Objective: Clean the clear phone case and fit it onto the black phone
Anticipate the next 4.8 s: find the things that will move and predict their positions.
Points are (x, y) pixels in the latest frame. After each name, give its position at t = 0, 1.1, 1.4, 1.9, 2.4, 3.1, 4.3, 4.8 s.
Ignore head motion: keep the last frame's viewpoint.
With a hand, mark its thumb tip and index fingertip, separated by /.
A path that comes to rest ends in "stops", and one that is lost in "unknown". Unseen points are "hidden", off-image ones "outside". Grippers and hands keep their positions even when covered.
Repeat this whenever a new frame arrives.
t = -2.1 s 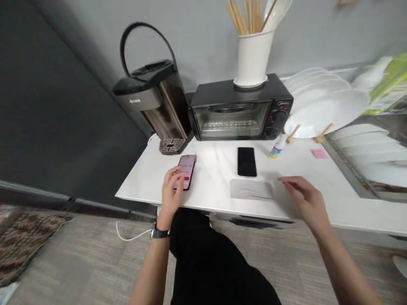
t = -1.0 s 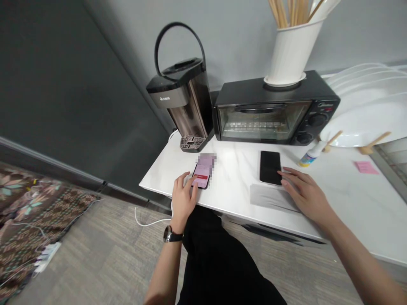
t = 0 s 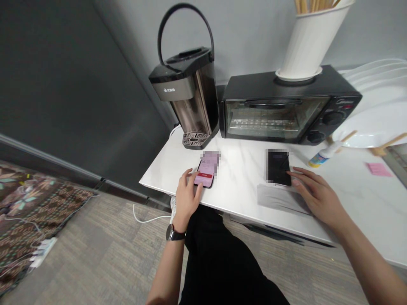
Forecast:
light gray cleaning cloth: (280, 198) (280, 198) (280, 198) (278, 196) (288, 196) (281, 208) (277, 202) (281, 200)
left hand: (201, 183)/(199, 172) (207, 180)/(211, 174) (266, 193)/(264, 184) (266, 189)/(263, 191) (276, 196)/(285, 190) (270, 215)/(280, 203) (264, 209)/(273, 187) (267, 215)/(274, 186)
right hand: (293, 183)/(286, 173) (292, 183)/(286, 173) (301, 191)/(299, 185) (296, 193)/(297, 197) (309, 200)/(306, 199) (299, 219)/(290, 205) (283, 217)/(284, 183) (292, 210)/(291, 181)

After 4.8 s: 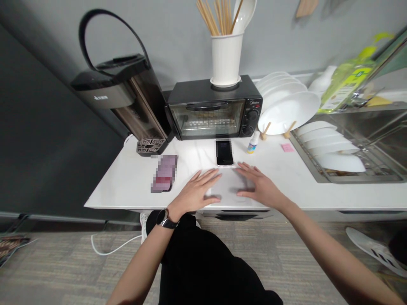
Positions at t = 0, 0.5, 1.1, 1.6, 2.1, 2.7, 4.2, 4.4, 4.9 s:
small spray bottle: (253, 143) (251, 150) (264, 194) (276, 206) (252, 183) (246, 174) (263, 140) stops
left hand: (220, 202)/(223, 176) (225, 182)/(229, 167) (214, 167)/(207, 182) (197, 170)/(202, 184) (197, 170)/(202, 184) (196, 169)/(201, 183) (213, 186)/(213, 179) (228, 162)/(216, 161) (218, 165)/(222, 147)
right hand: (237, 192)/(235, 169) (244, 154)/(244, 150) (258, 199)/(256, 192) (275, 191)/(260, 193) (244, 185)/(236, 172) (249, 176)/(231, 172) (263, 152)/(291, 129) (249, 160)/(244, 152) (234, 145)/(233, 141)

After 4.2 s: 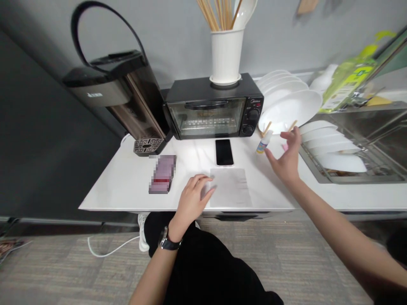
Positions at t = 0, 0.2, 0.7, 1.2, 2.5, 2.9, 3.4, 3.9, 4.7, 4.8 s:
black phone: (224, 152) (224, 152) (225, 151) (229, 149) (232, 142) (230, 141) (214, 132) (227, 151) (222, 153) (222, 153)
clear phone case: hidden hidden (226, 153) (230, 150) (233, 144) (231, 143) (235, 150) (236, 154) (221, 171) (211, 174)
left hand: (213, 187)/(213, 179) (228, 162)/(215, 161) (218, 165)/(222, 147) (223, 159)/(228, 142) (230, 153)/(223, 133) (233, 154)/(225, 133) (219, 142)/(211, 127) (226, 162)/(227, 146) (219, 185)/(212, 161) (212, 188)/(205, 164)
right hand: (264, 152)/(293, 128) (250, 160)/(245, 152) (234, 145)/(232, 141) (237, 138)/(236, 146) (245, 134)/(240, 138) (243, 134)/(241, 142) (251, 133)/(247, 143) (249, 134)/(246, 140) (231, 177)/(232, 165) (235, 189)/(234, 180)

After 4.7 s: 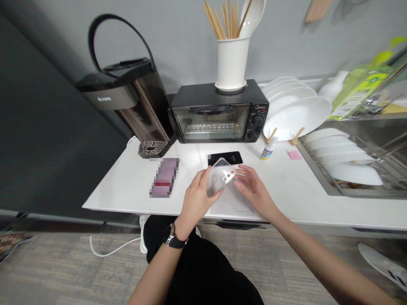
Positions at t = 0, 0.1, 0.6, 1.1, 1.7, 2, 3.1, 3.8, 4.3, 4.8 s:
light gray cleaning cloth: (229, 199) (229, 199) (239, 177) (228, 184) (223, 185) (248, 185) (242, 194) (243, 186) (250, 187) (250, 190)
clear phone case: (222, 177) (212, 180) (226, 186) (235, 187) (236, 189) (233, 191) (229, 197) (232, 194) stops
left hand: (220, 191)/(213, 166) (213, 193)/(206, 169) (227, 206)/(216, 171) (230, 202)/(224, 169) (228, 205)/(222, 172) (227, 206)/(221, 173) (224, 211)/(220, 176) (225, 209)/(219, 174) stops
right hand: (232, 184)/(234, 171) (236, 197)/(236, 186) (239, 184)/(237, 181) (231, 190)/(225, 188) (225, 192)/(220, 193) (252, 189)/(241, 192) (247, 199)/(238, 205) (245, 189)/(238, 191) (250, 188)/(246, 191) (247, 189)/(247, 194)

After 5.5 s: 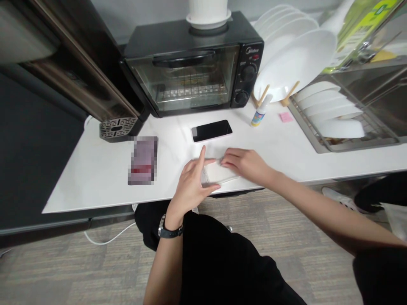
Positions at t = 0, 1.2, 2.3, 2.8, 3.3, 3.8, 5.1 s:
light gray cleaning cloth: (221, 162) (208, 176) (210, 174) (210, 174) (212, 171) (211, 172) (226, 165)
clear phone case: (223, 170) (227, 171) (229, 170) (229, 165) (228, 164) (227, 162) (225, 172)
left hand: (220, 186)/(205, 145) (219, 186)/(210, 149) (220, 184)/(209, 149) (216, 183)/(211, 151) (217, 182)/(211, 152) (215, 182)/(211, 152) (218, 183)/(208, 150)
right hand: (224, 163)/(224, 167) (213, 186)/(214, 189) (217, 203)/(211, 183) (203, 216)/(205, 176) (204, 209)/(207, 172) (204, 201)/(209, 173) (227, 194)/(229, 163)

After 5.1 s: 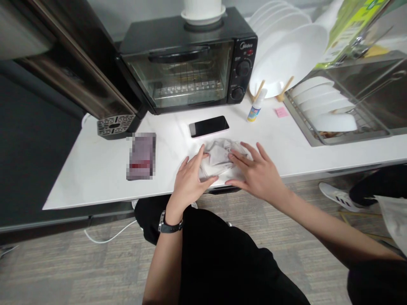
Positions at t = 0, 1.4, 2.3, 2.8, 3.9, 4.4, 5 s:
light gray cleaning cloth: (223, 158) (211, 161) (216, 161) (221, 162) (229, 159) (213, 164) (208, 165)
clear phone case: (222, 165) (225, 157) (226, 161) (225, 161) (220, 163) stops
right hand: (224, 186)/(226, 156) (212, 202)/(206, 168) (214, 196)/(215, 169) (220, 194)/(222, 169) (237, 183)/(230, 161) (217, 187)/(206, 163) (210, 196)/(195, 172)

